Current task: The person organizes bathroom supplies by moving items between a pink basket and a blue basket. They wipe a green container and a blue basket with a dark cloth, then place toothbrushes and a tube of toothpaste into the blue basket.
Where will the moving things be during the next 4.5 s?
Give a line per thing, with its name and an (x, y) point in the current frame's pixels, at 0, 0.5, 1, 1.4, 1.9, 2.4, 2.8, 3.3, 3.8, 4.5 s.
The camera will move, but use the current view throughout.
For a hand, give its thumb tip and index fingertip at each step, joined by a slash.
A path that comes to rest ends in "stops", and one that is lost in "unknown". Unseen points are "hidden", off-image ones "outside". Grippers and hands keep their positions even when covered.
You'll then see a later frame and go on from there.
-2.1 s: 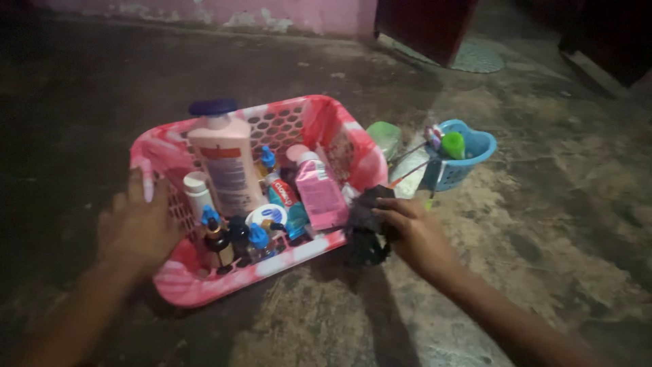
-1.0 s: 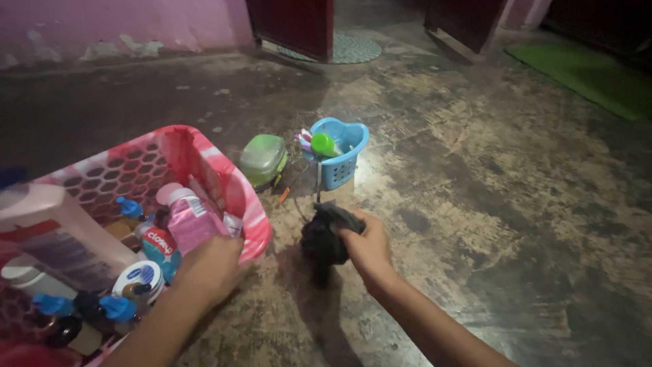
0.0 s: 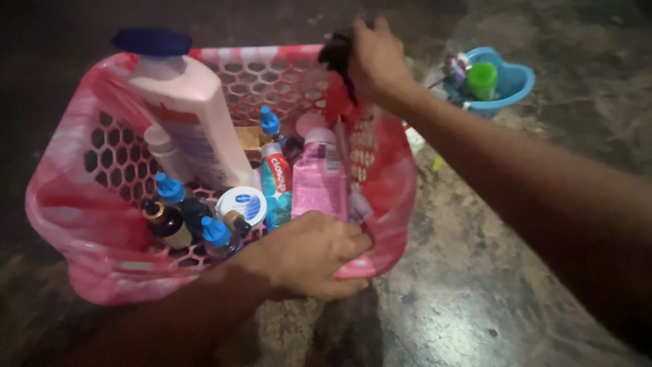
pink plastic basket: (224, 173) (236, 102) (289, 137) (264, 121) (269, 135) (286, 146) (264, 145) (210, 256) (235, 240) (327, 146)
dark cloth: (339, 56) (302, 43) (292, 49) (169, 60) (143, 92) (72, 182) (233, 254) (430, 279) (587, 224) outside
left hand: (358, 290)/(357, 255) (356, 238)/(359, 216) (119, 49)/(139, 77) (100, 71)/(118, 84) (50, 142)/(54, 131) (152, 114)/(123, 106) (169, 180)/(129, 125) (317, 320)/(377, 299) (343, 297)/(389, 257) (457, 193)/(464, 172)
right hand: (353, 57)/(358, 36) (304, 49)/(294, 19) (255, 37)/(245, 37) (143, 49)/(140, 48) (113, 110)/(128, 114) (119, 246)/(120, 233) (299, 312)/(285, 296) (501, 304)/(455, 289) (618, 256)/(556, 250) outside/(630, 165)

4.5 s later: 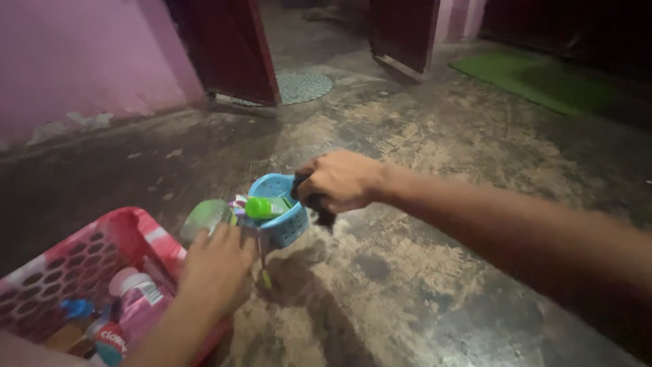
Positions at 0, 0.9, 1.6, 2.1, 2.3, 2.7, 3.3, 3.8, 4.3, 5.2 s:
pink plastic basket: (92, 301) (10, 354) outside outside (41, 327) (56, 316) (53, 299) (28, 306) (92, 236) (92, 236)
dark cloth: (316, 201) hidden (334, 290) stops
left hand: (240, 270)/(242, 250) outside/(130, 361) outside outside outside/(97, 358) outside/(98, 356) outside/(85, 337) (107, 343)/(106, 336) (244, 206)/(252, 187) (229, 180)/(225, 165)
right hand: (325, 202)/(308, 204) (245, 321)/(241, 314) outside outside outside/(141, 341) (156, 335)/(150, 317) (141, 320)/(146, 303) (211, 286)/(196, 279) (370, 214)/(358, 203) (281, 216)/(260, 202)

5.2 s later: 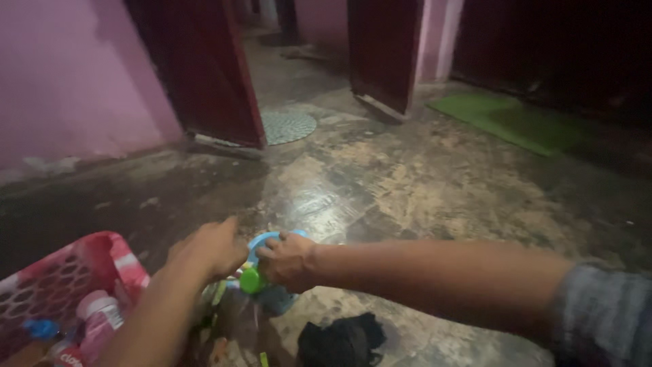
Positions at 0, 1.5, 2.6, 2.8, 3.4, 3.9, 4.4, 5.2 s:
dark cloth: (341, 342) (341, 342) (341, 342) (341, 342) (309, 339) (267, 299) (234, 314) (189, 322)
green soap case: hidden (194, 276) (214, 286) (238, 290) (240, 291) (219, 294) (188, 262) (165, 261)
small blue basket: (277, 267) (331, 220) stops
yellow-green and black scrub brush: hidden (222, 318) (222, 318) (222, 318) (222, 318) (222, 318) (222, 318) (172, 310)
left hand: (237, 252)/(230, 233) (198, 287)/(167, 258) (235, 289)/(199, 263) (258, 287)/(216, 262) (259, 283)/(208, 268) (238, 278)/(183, 276) (203, 241)/(198, 248) (179, 235)/(177, 243)
right hand: (289, 284)/(267, 269) (259, 274)/(271, 256) (274, 285)/(276, 274) (286, 283)/(290, 271) (313, 361)/(282, 344) (257, 289)/(255, 276) (220, 306)/(212, 291) (203, 353)/(199, 302)

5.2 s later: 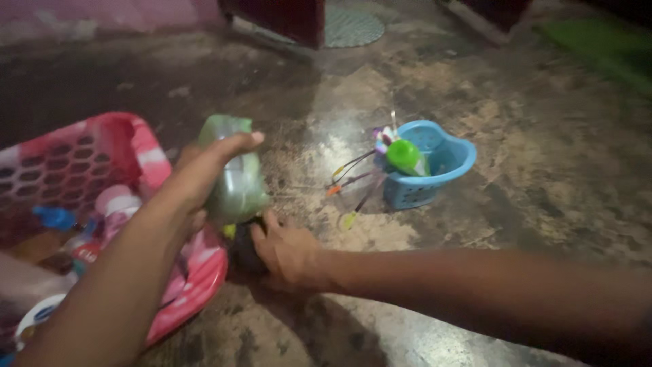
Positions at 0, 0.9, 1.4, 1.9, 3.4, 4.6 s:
dark cloth: (248, 250) (294, 195) (339, 268) (386, 217) outside outside
green soap case: (232, 170) (254, 182) (279, 197) (312, 209) (301, 315) (298, 311)
yellow-green and black scrub brush: (230, 232) (302, 221) (320, 209) stops
left hand: (255, 138)/(243, 148) (275, 157)/(265, 160) (315, 186)/(271, 163) (326, 180)/(297, 201) (294, 203)/(295, 237) (285, 205)/(287, 241)
right hand: (260, 288)/(258, 227) (295, 198)/(285, 179) (357, 272)/(330, 253) (363, 210)/(358, 198) (400, 314)/(373, 327) (408, 330)/(366, 268)

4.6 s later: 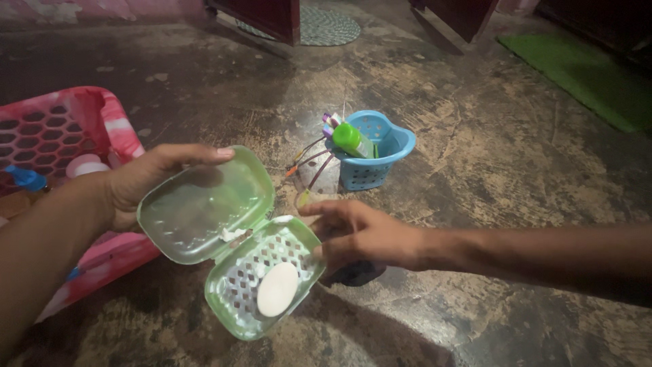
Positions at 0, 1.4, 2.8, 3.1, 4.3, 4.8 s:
dark cloth: (351, 270) (351, 270) (351, 270) (354, 235) (338, 165) (355, 162)
green soap case: (234, 241) (247, 206) (273, 196) (268, 197) (281, 196) (292, 201)
left hand: (225, 152)/(231, 189) (222, 129)/(235, 159) (275, 174)/(271, 183) (267, 185)/(261, 188) (270, 218)/(285, 164) (287, 213)/(300, 152)
right hand: (320, 254)/(299, 215) (338, 213)/(321, 233) (333, 198)/(328, 197) (373, 268)/(345, 219) (324, 171)/(322, 182) (315, 198)/(317, 181)

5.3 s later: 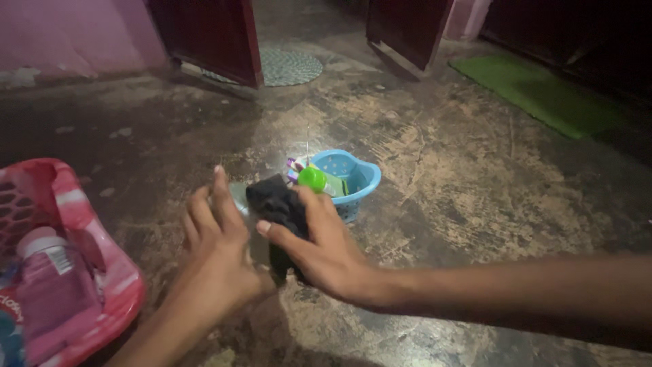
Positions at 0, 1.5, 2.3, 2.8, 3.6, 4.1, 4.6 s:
dark cloth: (280, 219) (289, 311) (257, 267) (335, 270) (286, 324) (273, 306) (221, 229)
green soap case: (244, 209) (253, 306) (270, 332) (262, 344) (223, 340) (233, 307) (252, 267)
left hand: (272, 274)/(213, 166) (274, 351)/(258, 231) (231, 205)/(261, 192) (282, 260)/(258, 224) (251, 334)/(175, 307) (263, 330)/(185, 298) (279, 290)/(207, 226)
right hand: (261, 226)/(281, 190) (280, 286)/(279, 279) (261, 239)/(268, 218) (319, 208)/(313, 225) (284, 241)/(282, 254) (286, 229)/(286, 243) (265, 229)/(250, 208)

